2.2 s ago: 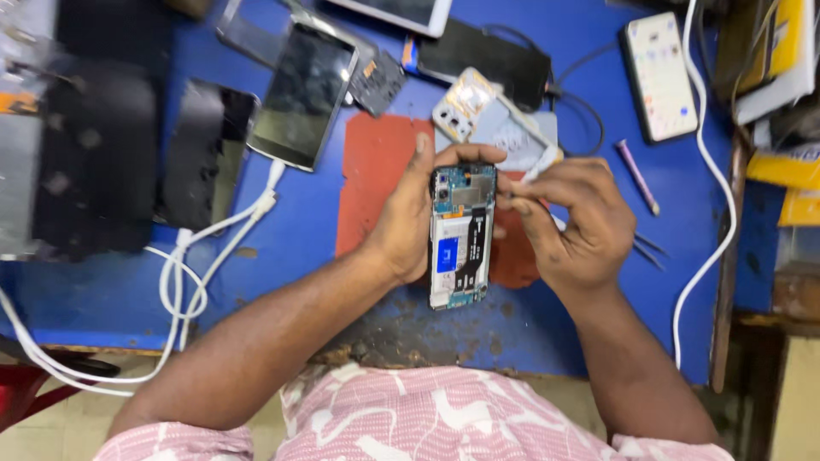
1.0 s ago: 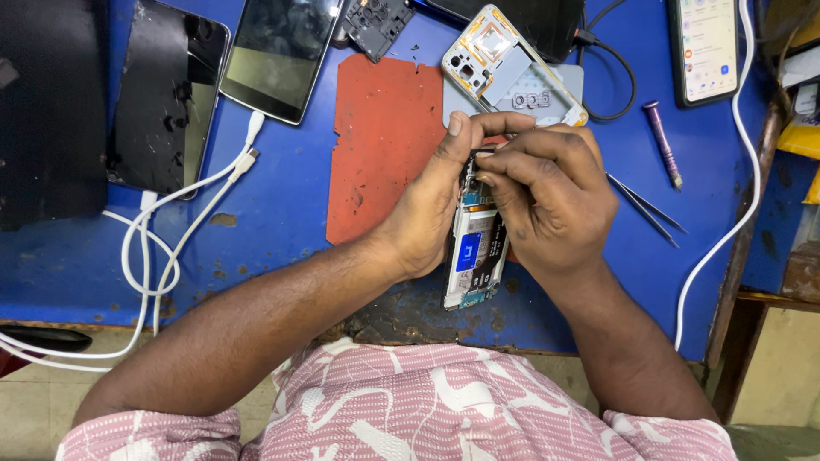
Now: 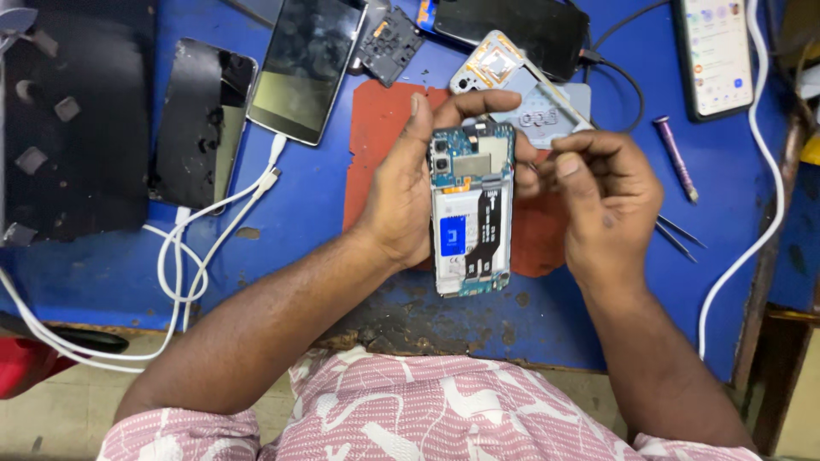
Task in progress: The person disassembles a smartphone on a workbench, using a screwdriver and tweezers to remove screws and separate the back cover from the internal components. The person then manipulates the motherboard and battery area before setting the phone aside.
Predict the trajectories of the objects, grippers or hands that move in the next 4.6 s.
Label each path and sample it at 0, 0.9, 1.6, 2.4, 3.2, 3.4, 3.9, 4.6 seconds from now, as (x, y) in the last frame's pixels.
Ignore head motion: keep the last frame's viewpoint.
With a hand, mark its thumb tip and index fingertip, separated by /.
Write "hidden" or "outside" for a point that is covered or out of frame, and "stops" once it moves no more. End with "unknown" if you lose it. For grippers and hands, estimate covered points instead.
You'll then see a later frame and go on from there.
opened smartphone with exposed battery and motherboard: (471, 209) (497, 173) (491, 174) (479, 181) (451, 177) (447, 174) (451, 184) (460, 195)
metal tweezers: (674, 234) (674, 234) (674, 234) (674, 234) (697, 153) (642, 184) (618, 192) (642, 160)
left hand: (408, 91)/(506, 108) (447, 118)/(475, 84) (437, 119)/(476, 87) (482, 152)/(480, 113) (452, 132)/(457, 97) (449, 128)/(452, 92) (458, 136)/(460, 102) (469, 148)/(476, 113)
right hand: (566, 159)/(564, 152) (509, 209)/(515, 164) (506, 212)/(511, 163) (493, 217)/(497, 172) (682, 144)/(713, 131) (657, 172)/(681, 149) (548, 206)/(544, 197) (604, 168)/(608, 151)

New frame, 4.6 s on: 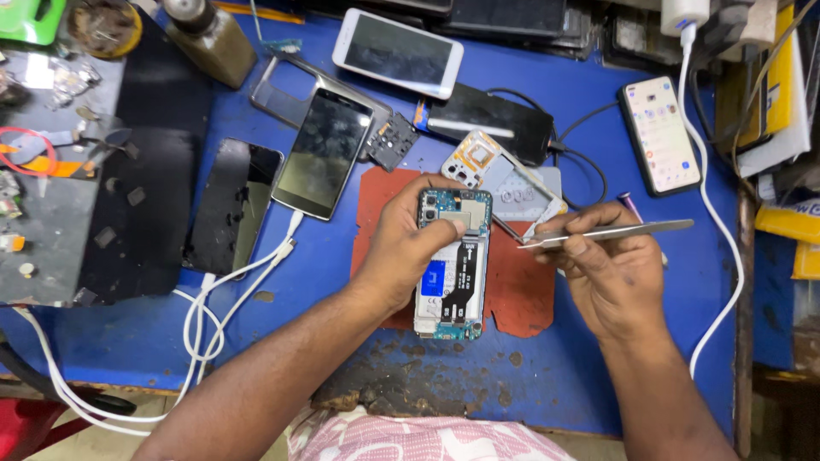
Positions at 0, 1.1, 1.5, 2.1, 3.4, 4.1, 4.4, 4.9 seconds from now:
opened smartphone with exposed battery and motherboard: (452, 264) (459, 283) (455, 282) (455, 280) (453, 258) (450, 286) (453, 286) (471, 297)
metal tweezers: (606, 233) (580, 234) (584, 233) (592, 241) (638, 216) (618, 259) stops
purple screwdriver: (638, 218) (638, 218) (638, 218) (638, 218) hidden (633, 209) (689, 197) (478, 265)
left hand: (459, 224)/(464, 195) (470, 255)/(479, 223) (468, 251)/(475, 219) (466, 251)/(472, 218) (452, 227)/(449, 179) (417, 317)/(410, 226) (398, 305)/(420, 235) (435, 325)/(439, 241)
right hand: (575, 240)/(578, 226) (547, 243)/(561, 232) (558, 240)/(568, 228) (556, 245)/(572, 235) (635, 252)/(653, 236) (630, 226)/(646, 218) (685, 190)/(695, 187) (473, 269)/(500, 230)

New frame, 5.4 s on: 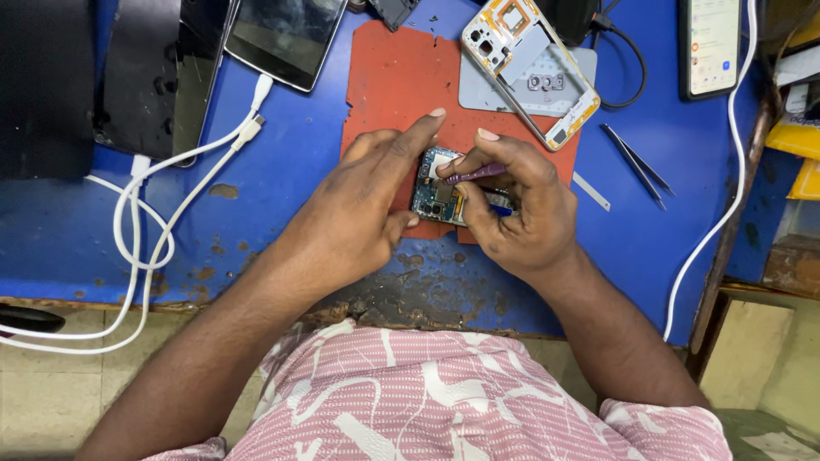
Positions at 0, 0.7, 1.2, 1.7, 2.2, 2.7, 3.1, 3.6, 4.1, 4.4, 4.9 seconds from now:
opened smartphone with exposed battery and motherboard: (470, 193) (454, 193) (476, 193) (476, 193) (476, 193) (476, 193) (476, 193) (482, 197) stops
purple screwdriver: (474, 174) hidden hidden hidden (457, 166) (448, 178) (446, 180) hidden hidden hidden hidden
left hand: (411, 221)/(435, 110) (404, 216)/(433, 109) (403, 191)/(432, 94) (420, 84)/(439, 26) (420, 108)/(435, 79) (411, 121)/(421, 110) (415, 133)/(418, 128) (413, 150)/(417, 137) stops
right hand: (462, 183)/(488, 138) (440, 206)/(431, 196) (425, 190)/(423, 172) (453, 191)/(416, 176) (468, 165)/(449, 136) (465, 173)/(444, 152) (458, 178)/(440, 165) (441, 194)/(431, 172) (445, 197)/(431, 178) stops

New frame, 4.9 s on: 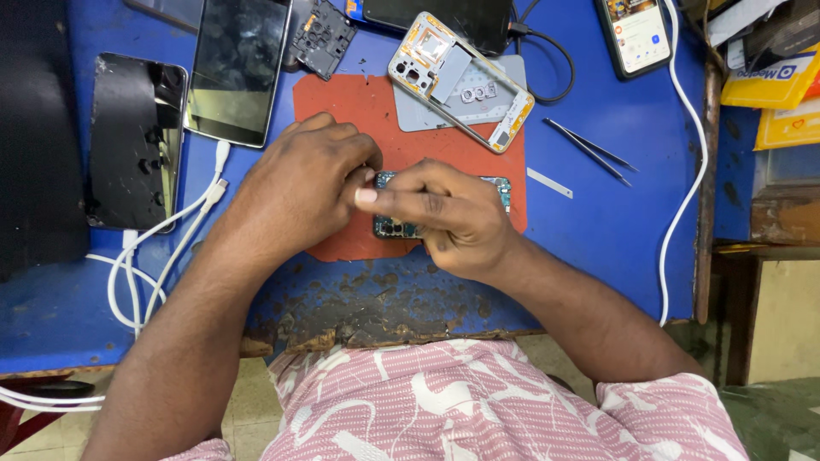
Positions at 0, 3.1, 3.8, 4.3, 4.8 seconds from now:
left hand: (364, 180)/(367, 168) (387, 177)/(382, 169) stops

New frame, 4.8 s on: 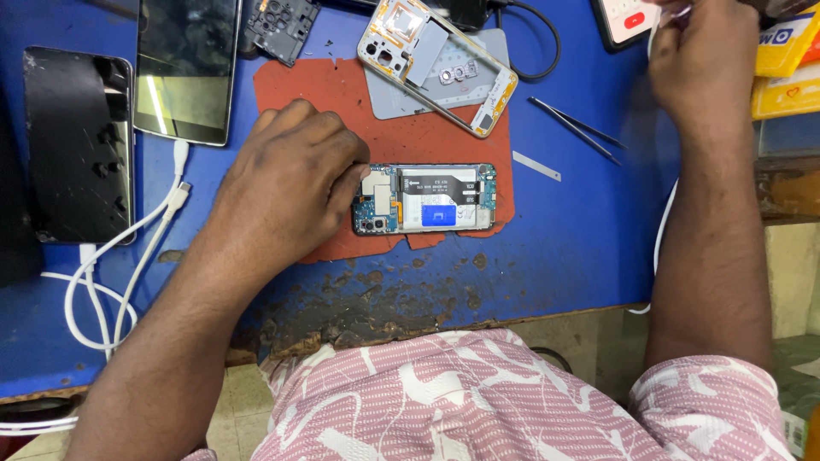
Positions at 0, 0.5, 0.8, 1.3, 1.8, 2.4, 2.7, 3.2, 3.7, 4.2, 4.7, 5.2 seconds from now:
opened smartphone with exposed battery and motherboard: (424, 199) (424, 199) (421, 198) (412, 197) (408, 197) (406, 194) (411, 194) (412, 192) (417, 194) stops
purple screwdriver: (675, 13) (599, 117) (464, 153) (426, 183) (426, 190) (419, 196) (395, 201) hidden hidden hidden (440, 171) (408, 190)
left hand: (361, 171)/(356, 162) (356, 168)/(350, 159) (349, 168)/(349, 160) (340, 165)/(340, 161) (341, 170)/(342, 159) (339, 169)/(342, 157) (342, 170)/(345, 156) (348, 176)/(344, 155) (345, 168)/(344, 156) (348, 171)/(345, 155) (352, 178)/(355, 169) (345, 179)/(355, 166)
right hand: (688, 29)/(676, 15) (647, 82)/(608, 98) (463, 160)/(458, 156) (418, 196)/(440, 160) (418, 202)/(431, 170) (413, 201)/(424, 176) (398, 207)/(405, 193) (374, 213)/(358, 195) (386, 196)/(373, 175) (387, 194)/(375, 175) (428, 182)/(445, 137) (401, 199)/(408, 163)

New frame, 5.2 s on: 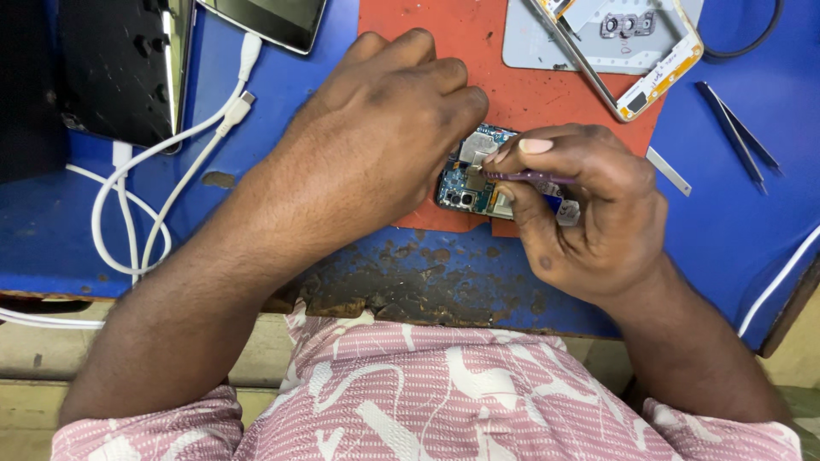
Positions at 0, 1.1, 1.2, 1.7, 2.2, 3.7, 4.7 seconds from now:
purple screwdriver: (525, 177) (486, 180) (488, 177) (501, 164) (819, 138) (731, 187) (730, 208)
left hand: (440, 137)/(458, 123) (449, 155)/(459, 125) (452, 150)/(458, 124) (446, 138)/(452, 126) (498, 134)/(492, 116) (445, 207)/(455, 173) (447, 219)/(454, 191)
right hand: (506, 182)/(546, 146) (485, 181)/(494, 155) (487, 178)/(494, 154) (525, 169)/(540, 153) (716, 129)/outside (717, 210)/(733, 181) (493, 197)/(500, 180)

